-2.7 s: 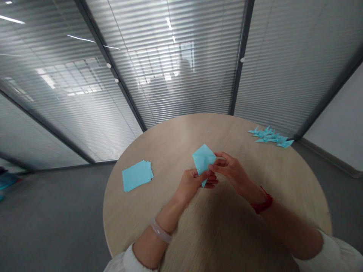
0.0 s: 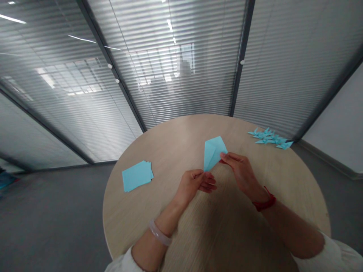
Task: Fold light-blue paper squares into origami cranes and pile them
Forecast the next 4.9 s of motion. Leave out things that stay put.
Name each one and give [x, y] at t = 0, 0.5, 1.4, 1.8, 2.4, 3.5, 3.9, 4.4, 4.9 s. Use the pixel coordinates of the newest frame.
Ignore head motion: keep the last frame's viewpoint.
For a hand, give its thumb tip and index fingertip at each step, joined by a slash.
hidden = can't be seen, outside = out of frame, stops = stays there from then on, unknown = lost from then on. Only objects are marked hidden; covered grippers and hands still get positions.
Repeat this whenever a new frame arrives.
partly folded light-blue paper: [214, 152] [212, 155] [205, 163] [203, 166] [203, 160] [198, 155] [202, 154] [206, 156] [207, 156]
left hand: [213, 172]/[214, 181] [211, 171]/[211, 170] [206, 167]/[203, 164] [208, 170]/[204, 169] [200, 164]/[195, 166] [197, 161]/[198, 157] [201, 163]/[204, 160] [206, 166]/[210, 164] [210, 168]/[209, 167]
right hand: [220, 153]/[222, 163] [222, 154]/[221, 162] [216, 158]/[215, 156] [205, 169]/[207, 155] [216, 159]/[219, 145] [207, 168]/[209, 169] [210, 161]/[216, 164] [213, 159]/[218, 162] [214, 159]/[220, 161]

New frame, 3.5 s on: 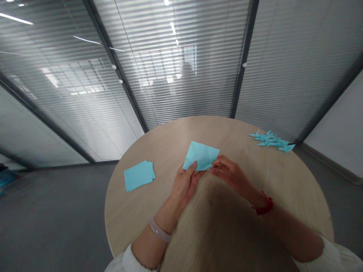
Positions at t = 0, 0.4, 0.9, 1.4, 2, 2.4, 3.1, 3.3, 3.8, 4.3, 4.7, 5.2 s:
partly folded light-blue paper: [201, 156] [205, 156] [209, 158] [210, 157] [212, 156] [216, 150] [217, 150] [217, 150] [214, 151] stops
left hand: [200, 162]/[201, 158] [204, 165]/[207, 162] [209, 167]/[213, 165] [213, 170]/[212, 169] [212, 170]/[212, 172] [206, 167]/[208, 169] [205, 166]/[208, 169] [205, 165]/[208, 169] [209, 167]/[209, 167] [210, 167]/[212, 169] [209, 166]/[211, 171] [207, 165]/[211, 172]
right hand: [210, 170]/[212, 170] [213, 163]/[219, 166] [216, 161]/[221, 164] [217, 160]/[222, 162] [219, 158]/[225, 160] [224, 154]/[230, 156] [224, 154]/[230, 157] [225, 154]/[231, 157] [223, 155]/[228, 158] stops

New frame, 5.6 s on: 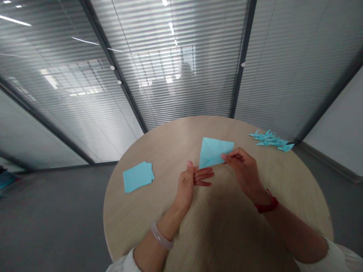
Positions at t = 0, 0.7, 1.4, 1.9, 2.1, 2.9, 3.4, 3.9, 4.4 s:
partly folded light-blue paper: [214, 151] [210, 155] [209, 156] [205, 154] [206, 155] [209, 168] [204, 173] [201, 180] [200, 179]
left hand: [191, 161]/[209, 170] [208, 165]/[212, 170] [208, 168]/[207, 169] [201, 163]/[199, 166] [197, 162]/[194, 164] [197, 161]/[197, 163] [189, 159]/[190, 165] [189, 161]/[192, 167] [187, 160]/[189, 167]
right hand: [222, 155]/[228, 158] [218, 159]/[227, 155] [212, 166]/[220, 146] [211, 165]/[218, 146] [207, 171]/[211, 152] [203, 181]/[204, 176] [201, 182]/[200, 178] [205, 174]/[214, 182] [205, 174]/[215, 182]

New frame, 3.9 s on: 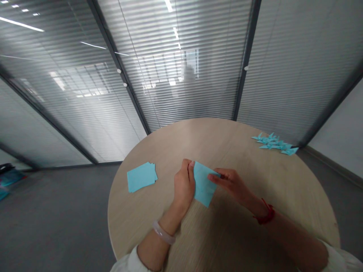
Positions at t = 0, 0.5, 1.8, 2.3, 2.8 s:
left hand: [193, 164]/[195, 169] [191, 163]/[193, 169] [201, 164]/[200, 169] [196, 161]/[201, 171] [199, 163]/[201, 166]
right hand: [208, 176]/[217, 185] [209, 176]/[219, 185] [212, 169]/[213, 168] [214, 174]/[205, 169] [215, 174]/[206, 170]

